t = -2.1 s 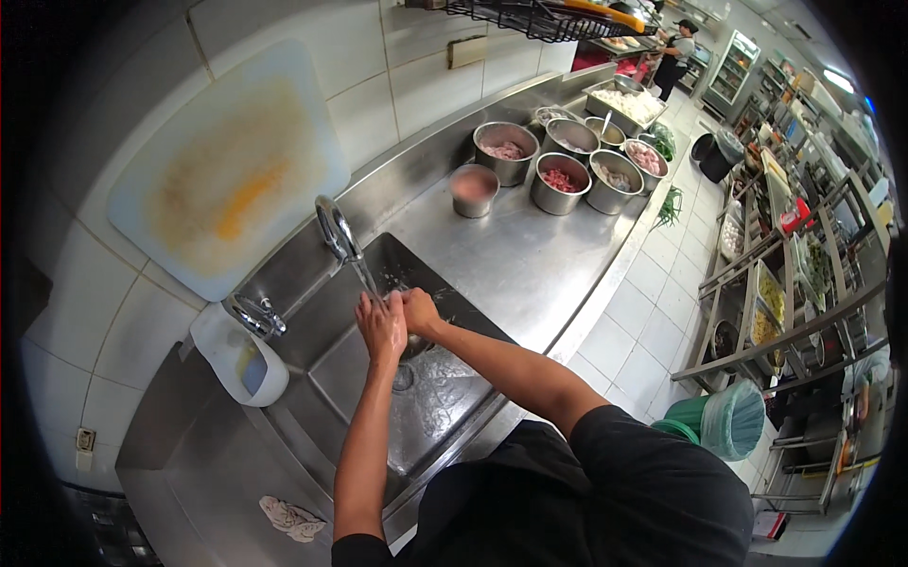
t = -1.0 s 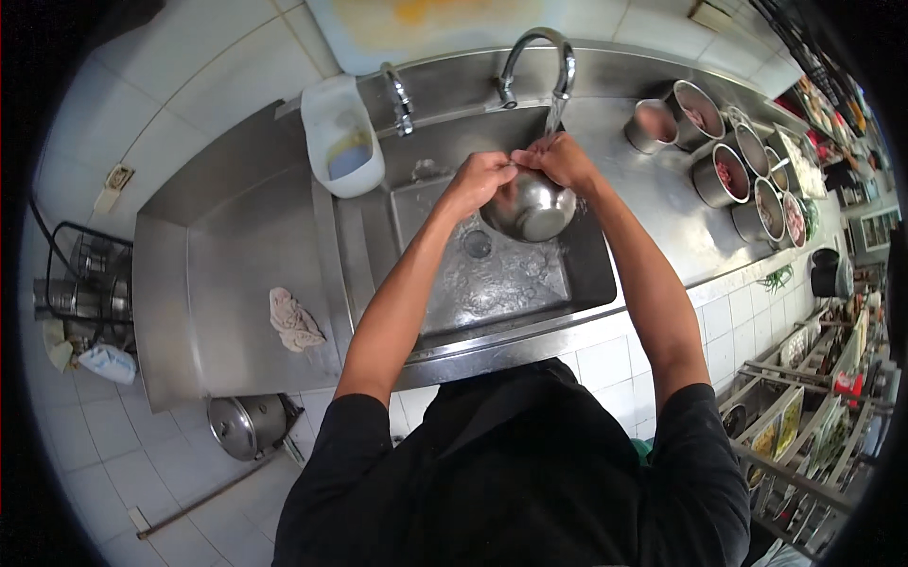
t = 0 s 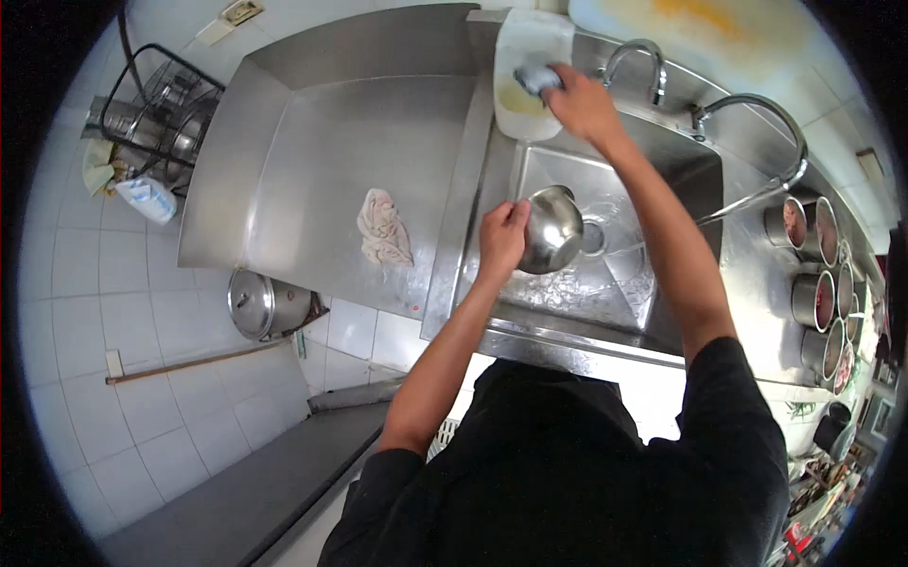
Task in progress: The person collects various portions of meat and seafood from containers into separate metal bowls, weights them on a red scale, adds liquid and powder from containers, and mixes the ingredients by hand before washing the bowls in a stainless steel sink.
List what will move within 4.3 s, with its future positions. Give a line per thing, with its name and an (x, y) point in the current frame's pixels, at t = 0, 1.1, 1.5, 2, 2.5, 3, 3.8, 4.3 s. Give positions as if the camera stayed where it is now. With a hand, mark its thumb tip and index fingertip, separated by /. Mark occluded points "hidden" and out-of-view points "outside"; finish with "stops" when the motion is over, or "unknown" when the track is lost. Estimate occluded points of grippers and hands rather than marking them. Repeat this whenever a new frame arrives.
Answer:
stainless steel mixing bowl: (548, 231) (647, 236) (653, 199) (674, 217) (646, 254) (630, 223) (629, 252) (626, 253)
blue-green sponge: (535, 78) (666, 193) (703, 204) (682, 218) (653, 193) (646, 196) (636, 200) (626, 198)
left hand: (529, 203)/(525, 219) (650, 170)/(639, 171) (610, 146)/(621, 158) (634, 176)/(613, 191) (622, 216)/(631, 207) (603, 210)/(617, 184) (612, 207)/(621, 201) (615, 207)/(626, 201)
right hand: (545, 97)/(547, 73) (667, 201)/(665, 186) (707, 202)/(693, 198) (689, 226)/(693, 216) (661, 224)/(674, 197) (635, 236)/(650, 241) (648, 211)/(658, 208) (648, 210)/(656, 204)

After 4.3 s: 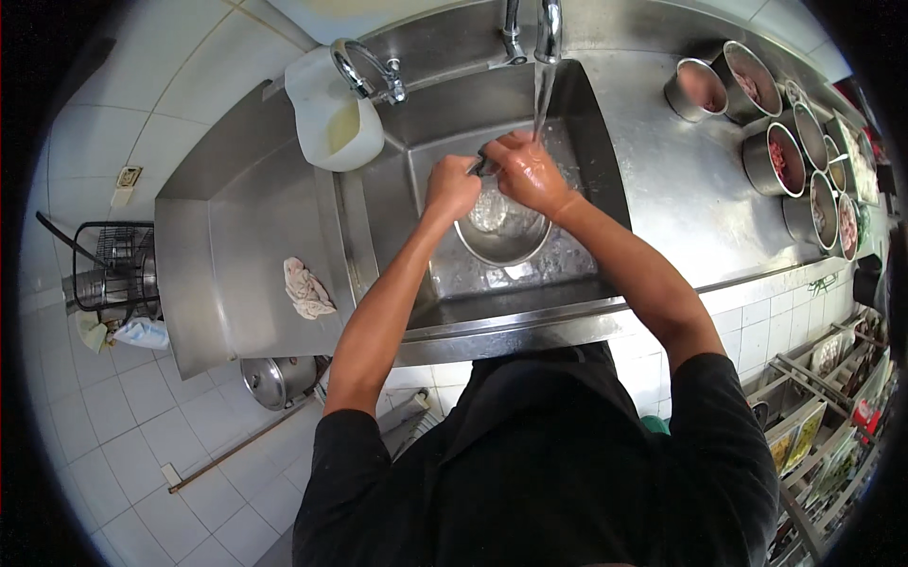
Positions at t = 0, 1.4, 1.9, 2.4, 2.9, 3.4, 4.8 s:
stainless steel mixing bowl: (502, 217) (515, 162) (532, 185) (545, 158) (547, 189) (548, 225) (694, 188)
blue-green sponge: (484, 162) hidden (564, 143) (561, 215) (461, 183) (337, 119) hidden
left hand: (466, 181)/(479, 167) (490, 157)/(489, 146) (493, 172)/(502, 171) (516, 172)/(504, 152) (487, 175)/(499, 170) (529, 206)/(542, 183) (634, 229)/(614, 180)
right hand: (499, 166)/(503, 155) (544, 160)/(551, 146) (567, 147)/(558, 128) (587, 197)/(569, 187) (444, 209)/(445, 180) (518, 129)/(518, 130) (711, 205)/(725, 171)

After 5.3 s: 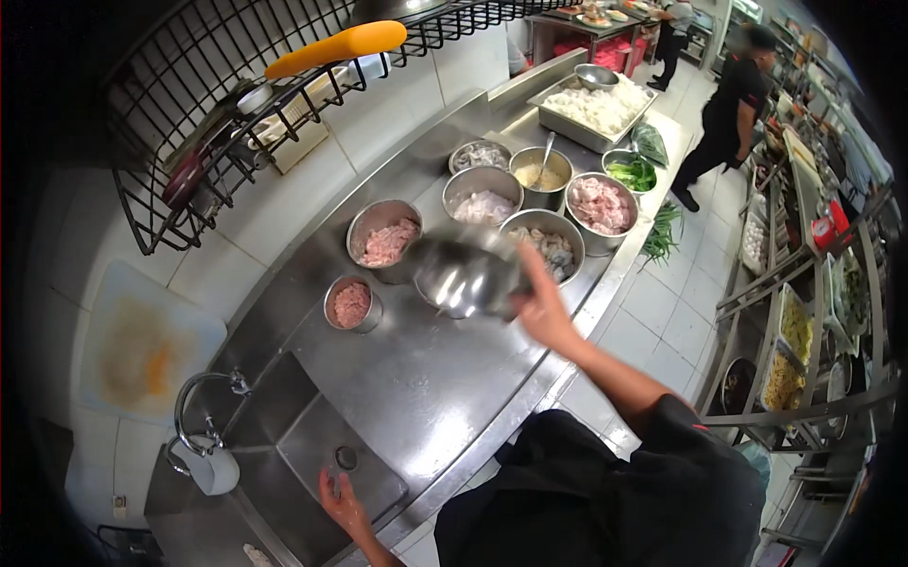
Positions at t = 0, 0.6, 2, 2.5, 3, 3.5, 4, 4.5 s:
stainless steel mixing bowl: (468, 272) (486, 253) hidden hidden hidden hidden hidden hidden
left hand: (344, 476)/(326, 469) (383, 513)/(366, 514) (668, 547)/(671, 548) (688, 527)/(687, 535) (706, 474)/(707, 469) (712, 523)/(715, 518) (692, 518)/(695, 516) (688, 495)/(691, 488)
right hand: (521, 293)/(520, 240) (533, 254)/(496, 207) (656, 535)/outside outside outside unknown

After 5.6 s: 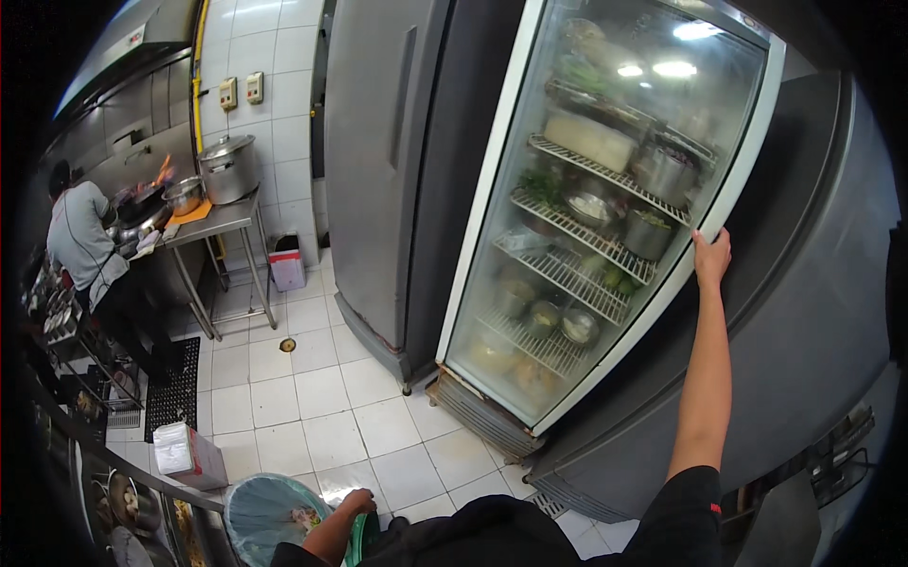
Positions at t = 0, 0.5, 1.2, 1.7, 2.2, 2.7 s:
left hand: (373, 508)/(370, 500) (353, 501)/(347, 490) (473, 444)/(487, 450) outside/(370, 566) outside outside
right hand: (695, 230)/(720, 227) (699, 234)/(722, 232) (443, 431)/(440, 421) (634, 320)/(625, 307) (553, 393)/(546, 379) (480, 525)/(475, 521)

